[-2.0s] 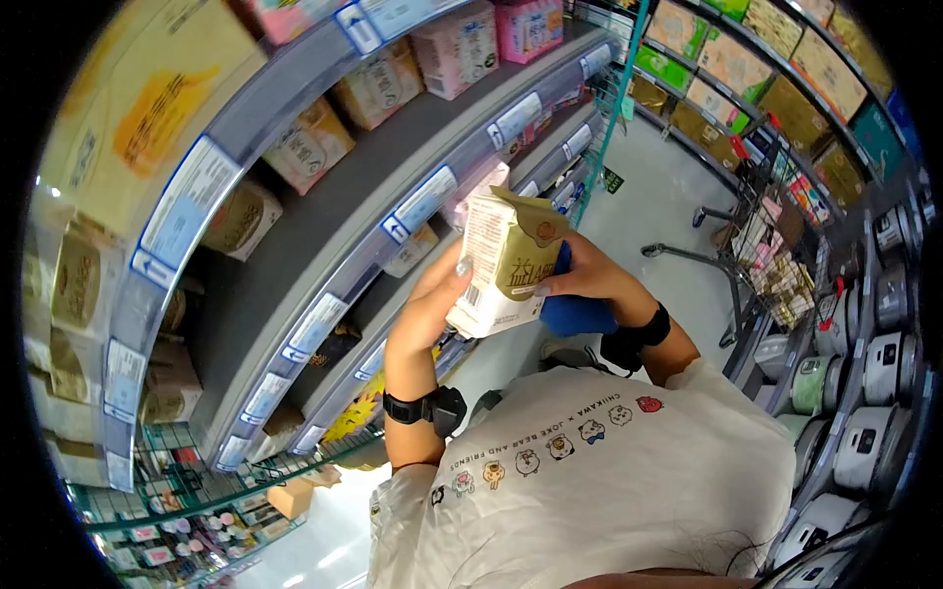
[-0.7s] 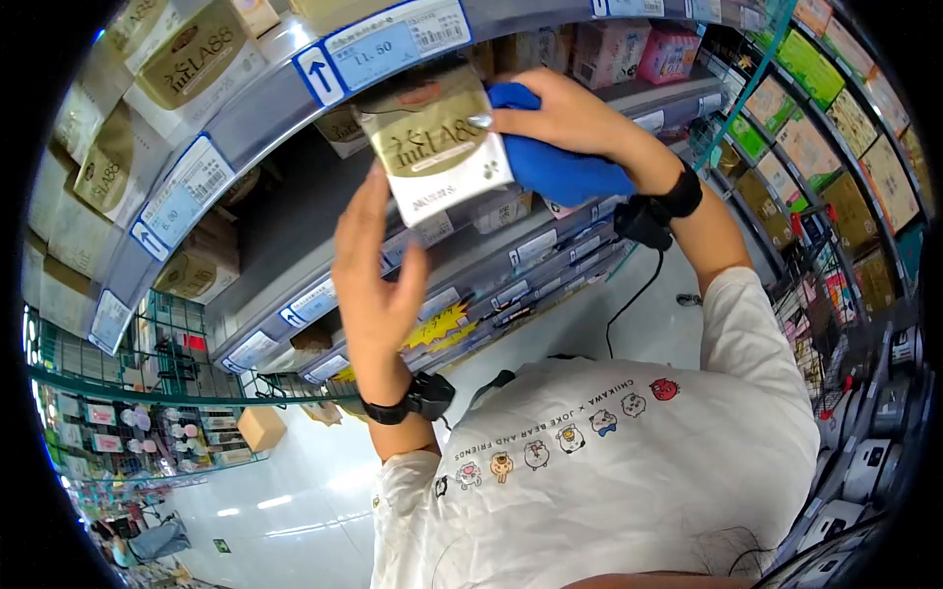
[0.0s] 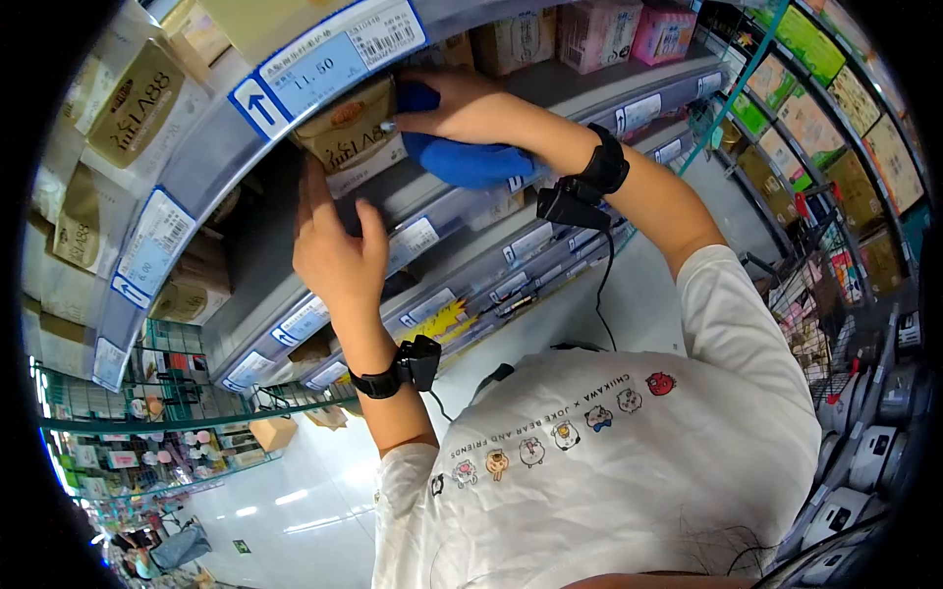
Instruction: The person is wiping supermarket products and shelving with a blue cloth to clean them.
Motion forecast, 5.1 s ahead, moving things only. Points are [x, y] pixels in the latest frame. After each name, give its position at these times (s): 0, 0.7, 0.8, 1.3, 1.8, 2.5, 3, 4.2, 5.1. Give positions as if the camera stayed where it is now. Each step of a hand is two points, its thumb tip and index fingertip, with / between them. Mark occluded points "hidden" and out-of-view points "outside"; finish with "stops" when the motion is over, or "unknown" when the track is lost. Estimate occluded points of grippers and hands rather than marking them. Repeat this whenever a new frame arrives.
blue cleaning cloth: [460, 152] [468, 140] [488, 172] [543, 263] [573, 318] [567, 389] [644, 456] [377, 398] [351, 355]
gold-topped sanitary pad pack: [354, 137] [411, 233] [455, 276] [551, 298] [537, 275] [525, 339] [617, 416] [323, 346] hidden
left hand: [361, 202]/[317, 161] [410, 293]/[358, 278] [455, 315]/[421, 333] [547, 331]/[550, 338] [520, 316]/[524, 283] [509, 374]/[512, 332] [599, 452]/[602, 401] [346, 408]/[314, 376] [335, 357]/[327, 323]
right hand: [389, 131]/[388, 82] [467, 225]/[459, 157] [508, 259]/[486, 200] [569, 303]/[555, 266] [558, 297]/[564, 257] [555, 346]/[548, 332] [647, 415]/[619, 408] [344, 369]/[342, 317] [329, 329]/[325, 337]

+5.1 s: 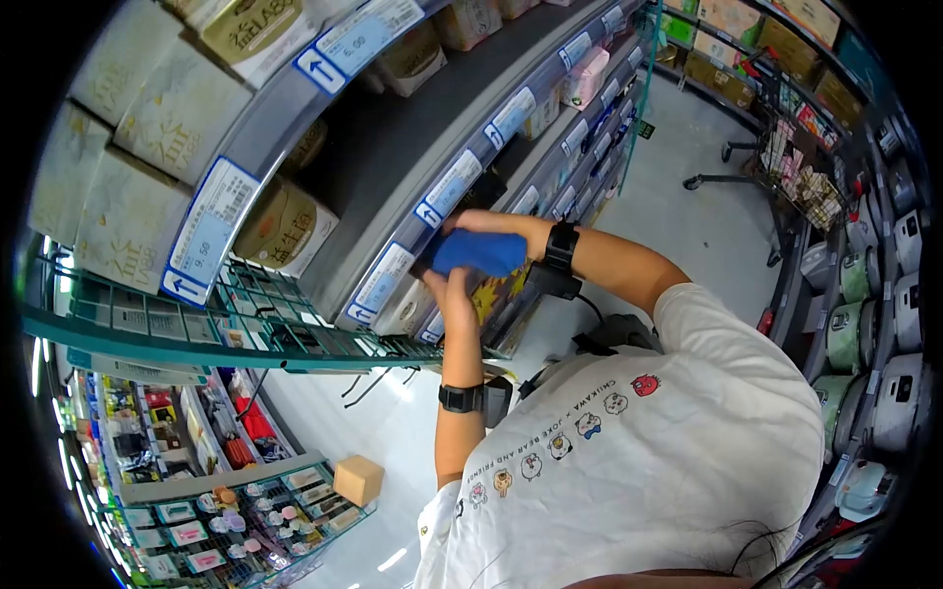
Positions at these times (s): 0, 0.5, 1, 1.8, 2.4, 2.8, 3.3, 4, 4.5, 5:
blue cleaning cloth: [477, 252] [638, 221] [789, 260] [823, 188] [865, 201] [861, 199] [821, 160] [791, 153] [793, 133] [795, 137]
left hand: [458, 266]/[433, 249] [554, 213]/[540, 189] [915, 200]/[913, 212] [848, 62]/[858, 81] [884, 152]/[885, 165] [846, 161]/[847, 168] [788, 126]/[787, 131] [774, 146]/[769, 153] stops
right hand: [450, 230]/[444, 247] [611, 199]/[582, 176] [788, 238]/[779, 225] [823, 177]/[818, 171] [869, 193]/[863, 194] [863, 191]/[861, 193] [816, 149]/[818, 150] [783, 139]/[785, 147] [787, 119]/[788, 132] [792, 126]/[789, 136]

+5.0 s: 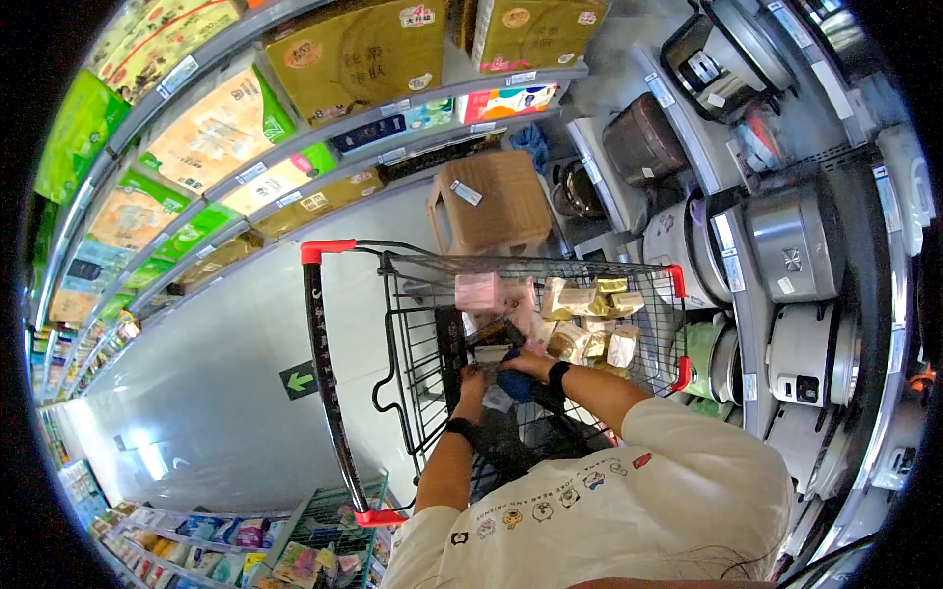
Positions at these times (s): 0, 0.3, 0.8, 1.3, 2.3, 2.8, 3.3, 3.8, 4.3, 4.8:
blue cleaning cloth: [516, 380] [526, 387] [600, 411] [686, 514] outside outside outside outside outside outside
white pad pack with yellow-gold sides: [491, 355] [500, 363] [559, 393] [668, 525] outside outside outside outside outside outside
left hand: [482, 371]/[473, 363] [499, 373]/[489, 363] [566, 407]/[548, 383] [666, 535]/[688, 535] outside outside outside outside outside outside
right hand: [497, 366]/[501, 362] [511, 372]/[510, 377] [597, 405]/[582, 395] [692, 510]/[675, 506] outside outside outside outside stops

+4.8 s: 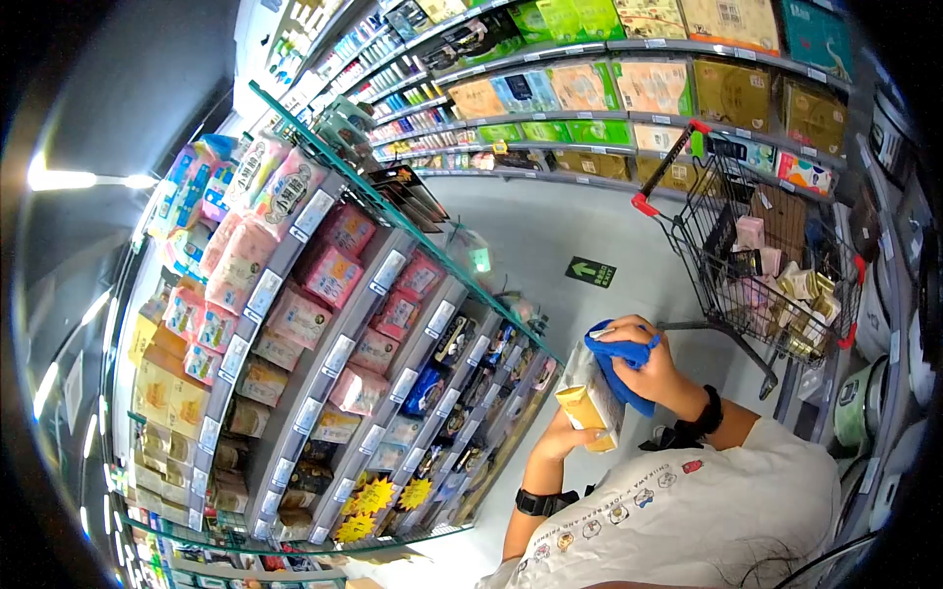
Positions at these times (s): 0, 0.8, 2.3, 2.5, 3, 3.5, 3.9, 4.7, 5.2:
blue cleaning cloth: [622, 364] [598, 357] [570, 405] [579, 413] [590, 406] [580, 406] [590, 425] [548, 387] [540, 341]
white pad pack with yellow-gold sides: [589, 399] [595, 412] [589, 377] [595, 371] [609, 367] [606, 385] [603, 363] [591, 349] [579, 375]
left hand: [597, 434]/[600, 388] [578, 450]/[592, 397] [557, 389]/[541, 368] [569, 394]/[557, 371] [587, 395]/[565, 364] [581, 399]/[556, 372] [597, 415]/[573, 386] [549, 387]/[520, 361] [582, 397]/[548, 356]
right hand: [618, 353]/[607, 338] [596, 360]/[585, 354] [591, 388]/[583, 331] [597, 381]/[590, 328] [608, 379]/[604, 325] [606, 391]/[598, 345] [607, 367]/[598, 328] [622, 328]/[583, 330] [598, 370]/[583, 322]

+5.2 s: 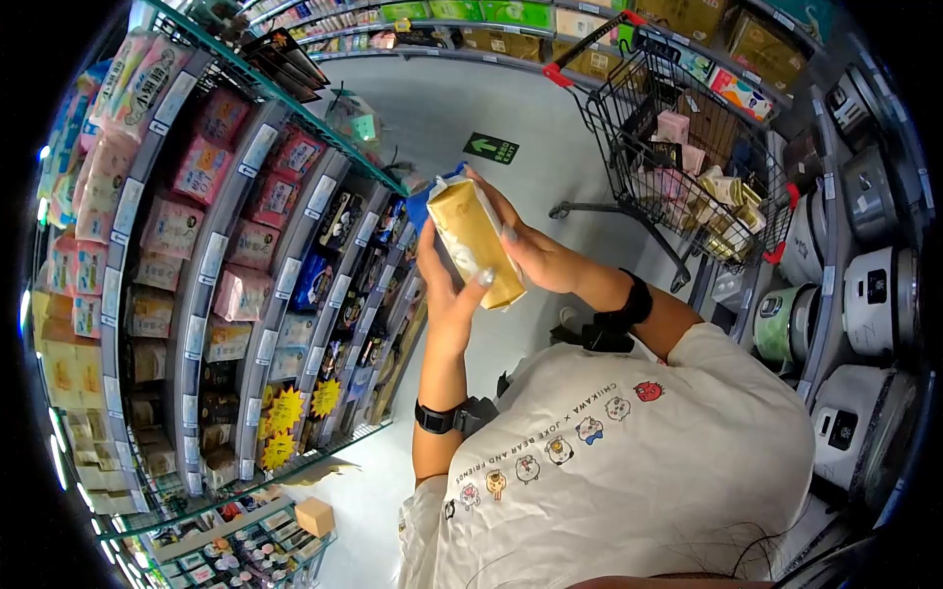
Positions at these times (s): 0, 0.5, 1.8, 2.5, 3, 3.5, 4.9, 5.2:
blue cleaning cloth: [424, 202] [456, 282] [481, 303] [498, 317] [508, 317] [507, 331] [528, 448] [552, 443]
white pad pack with yellow-gold sides: [474, 243] [477, 220] [474, 231] [487, 240] [492, 242] [492, 253] [522, 383] [538, 382]
left hand: [479, 270]/[435, 221] [455, 258]/[424, 228] [450, 259]/[443, 234] [454, 251]/[472, 242] [459, 251]/[490, 247] [458, 261]/[493, 254] [488, 393]/[524, 372] [505, 392]/[541, 365]
right hand: [499, 234]/[478, 176] [504, 236]/[511, 160] [496, 238]/[495, 171] [517, 215]/[494, 192] [521, 218]/[499, 194] [520, 229]/[501, 205] [553, 373]/[541, 345] [565, 361]/[545, 335]

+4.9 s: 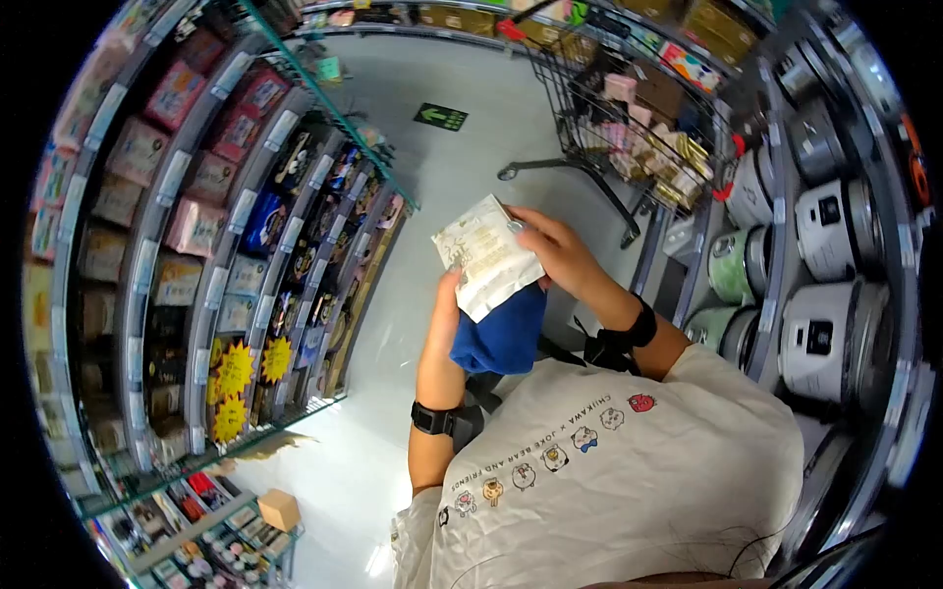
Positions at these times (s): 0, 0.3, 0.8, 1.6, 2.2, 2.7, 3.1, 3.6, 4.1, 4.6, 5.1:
blue cleaning cloth: [500, 334] [525, 325] [549, 331] [464, 479] [411, 442] [392, 428] [407, 448] [417, 441] [410, 456] [376, 509] [350, 527]
white pad pack with yellow-gold sides: [488, 256] [504, 252] [525, 268] [411, 430] [398, 378] [384, 361] [425, 308] [401, 353] [389, 367] [354, 447] [310, 474]
left hand: [452, 266]/[487, 253] [470, 262]/[505, 244] [484, 273]/[523, 249] [409, 449]/[428, 423] [403, 417]/[374, 371] [393, 398]/[355, 367] [417, 438]/[377, 389] [421, 417]/[388, 378] [413, 432]/[379, 395] [379, 494]/[344, 471] [340, 510]/[309, 494]
right hand: [520, 235]/[504, 216] [530, 223]/[508, 203] [542, 226]/[516, 226] [407, 461]/[357, 423] [399, 372]/[385, 324] [382, 346]/[372, 317] [410, 297]/[379, 309] [408, 294]/[380, 315] [390, 309]/[376, 321] [353, 413]/[357, 409] [303, 456]/[307, 444]

